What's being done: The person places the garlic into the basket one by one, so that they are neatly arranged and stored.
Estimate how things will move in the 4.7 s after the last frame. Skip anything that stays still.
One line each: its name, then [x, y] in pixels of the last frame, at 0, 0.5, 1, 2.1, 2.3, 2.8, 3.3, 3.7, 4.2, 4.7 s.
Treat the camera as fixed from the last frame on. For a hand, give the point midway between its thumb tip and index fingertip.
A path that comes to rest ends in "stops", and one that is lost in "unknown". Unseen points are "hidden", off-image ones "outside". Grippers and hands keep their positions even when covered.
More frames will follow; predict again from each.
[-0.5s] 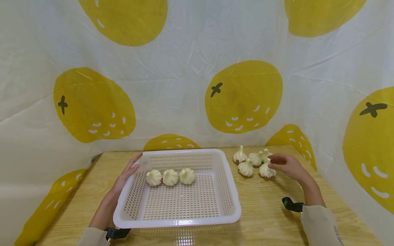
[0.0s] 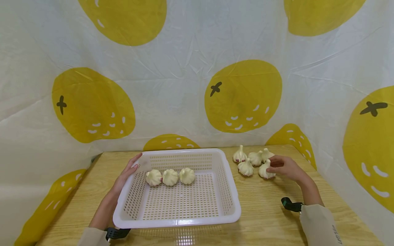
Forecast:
white garlic bulb: [266, 171] [266, 172] [267, 173] [266, 171] [266, 170] [266, 167] [266, 165] [266, 164] [265, 162] [263, 159]
right hand: [272, 166] [271, 169] [270, 172] [269, 170] [269, 168] [269, 165] [268, 163] [268, 161] [267, 159] [265, 156]

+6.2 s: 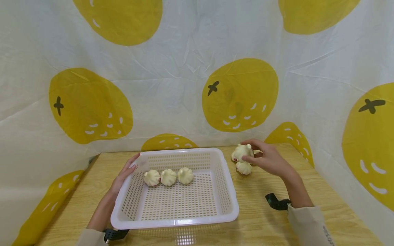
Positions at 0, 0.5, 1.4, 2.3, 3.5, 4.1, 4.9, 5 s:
white garlic bulb: [244, 152] [234, 154] [209, 148] [203, 165] [201, 174] stops
right hand: [245, 151] [235, 152] [208, 149] [204, 165] [203, 174] [202, 172] [203, 162] [203, 160]

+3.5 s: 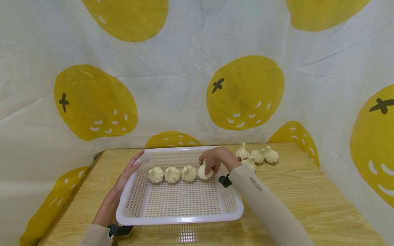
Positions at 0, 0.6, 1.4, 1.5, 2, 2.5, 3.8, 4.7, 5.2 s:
right hand: [207, 172] [205, 170] [207, 160] [207, 158] [217, 147] [240, 142] [275, 141] [276, 151] [277, 155]

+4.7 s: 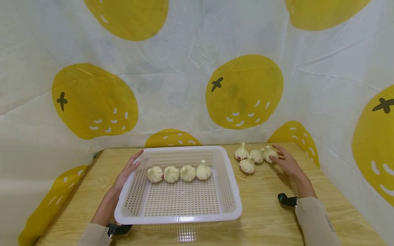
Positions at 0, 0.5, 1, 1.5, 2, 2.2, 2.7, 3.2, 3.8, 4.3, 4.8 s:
white garlic bulb: [270, 155] [272, 157] [273, 157] [274, 156] [276, 154] [278, 153] [279, 149] [278, 146] [274, 144] [270, 143] [267, 144]
right hand: [276, 151] [277, 155] [277, 155] [279, 154] [280, 152] [280, 152] [282, 148] [280, 144] [276, 143] [272, 142] [268, 142]

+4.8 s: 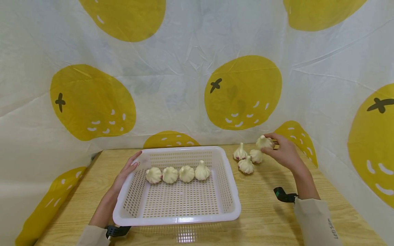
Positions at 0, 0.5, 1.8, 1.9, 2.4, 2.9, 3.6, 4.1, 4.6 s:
white garlic bulb: [265, 143] [260, 144] [248, 144] [247, 144] [244, 144] [240, 145] [222, 140] [207, 139] [187, 145]
right hand: [266, 142] [262, 143] [250, 144] [249, 145] [246, 146] [243, 146] [224, 141] [208, 141] [188, 148]

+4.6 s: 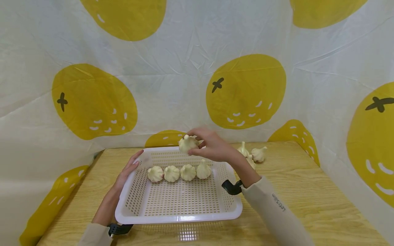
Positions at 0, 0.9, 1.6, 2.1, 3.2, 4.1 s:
white garlic bulb: [188, 144] [160, 164] [149, 179] [149, 187] [151, 190] [152, 190]
right hand: [190, 147] [161, 165] [149, 180] [148, 187] [152, 191] [153, 188]

